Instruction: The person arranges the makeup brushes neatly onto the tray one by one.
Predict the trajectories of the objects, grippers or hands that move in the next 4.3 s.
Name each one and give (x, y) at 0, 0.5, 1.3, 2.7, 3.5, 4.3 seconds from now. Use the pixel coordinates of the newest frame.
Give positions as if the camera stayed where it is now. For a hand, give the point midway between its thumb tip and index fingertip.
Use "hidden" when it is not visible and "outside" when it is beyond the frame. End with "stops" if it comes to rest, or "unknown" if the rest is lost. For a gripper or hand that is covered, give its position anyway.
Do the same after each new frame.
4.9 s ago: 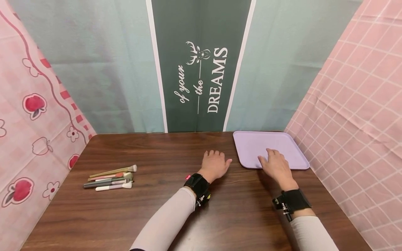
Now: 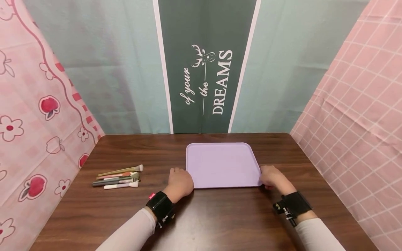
lavender plastic tray: (222, 165) (211, 167) (203, 169) stops
left hand: (189, 183) (177, 185) (166, 188) (143, 188) (126, 191) (126, 189)
right hand: (269, 181) (258, 182) (249, 187) stops

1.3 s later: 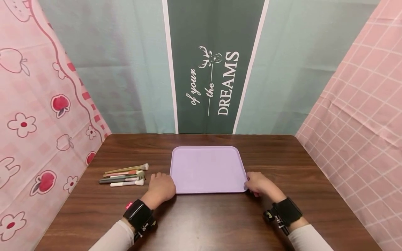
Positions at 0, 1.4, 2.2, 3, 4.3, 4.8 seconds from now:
short white makeup brush: (128, 183) (128, 183) (128, 183) (133, 183) (144, 180) (164, 175)
left hand: (171, 187) (149, 186) (132, 189) (132, 187) (144, 184) (165, 176)

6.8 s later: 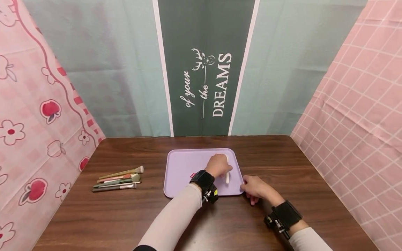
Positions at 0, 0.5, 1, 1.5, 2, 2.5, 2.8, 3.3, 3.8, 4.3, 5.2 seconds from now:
left hand: (232, 172) (235, 173) (238, 172) (238, 172) (238, 171) (232, 164) (229, 167) (217, 167) (199, 167) (178, 170) (149, 177)

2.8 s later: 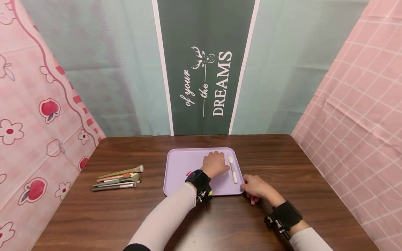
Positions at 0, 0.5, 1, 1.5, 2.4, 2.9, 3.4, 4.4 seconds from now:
left hand: (229, 166) (217, 167) (199, 167) (178, 169) (149, 177) (134, 182) (126, 186) (124, 190)

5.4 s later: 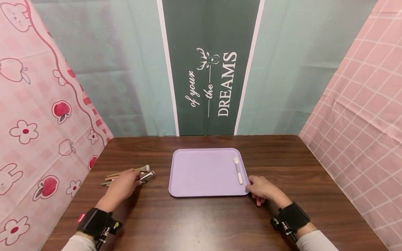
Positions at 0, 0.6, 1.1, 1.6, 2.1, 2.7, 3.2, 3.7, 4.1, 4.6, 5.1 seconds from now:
dark gray makeup brush: (137, 181) (152, 176) (164, 176) (175, 175) (187, 174) (202, 172) (212, 172) (221, 172) (226, 172) (229, 171) (230, 171)
left hand: (141, 184) (156, 177) (169, 173) (179, 172) (191, 170) (206, 170) (215, 169) (224, 169) (229, 168) (233, 166) (234, 166)

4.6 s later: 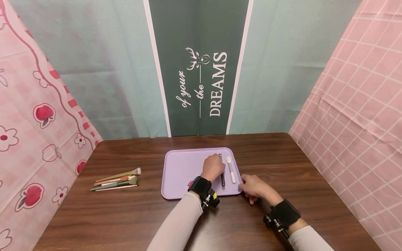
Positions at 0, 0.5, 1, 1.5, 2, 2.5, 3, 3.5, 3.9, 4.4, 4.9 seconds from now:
left hand: (225, 165) (226, 166) (226, 163) (225, 163) (226, 162) (220, 167) (205, 168) (194, 169) (184, 171) (168, 173) (154, 177)

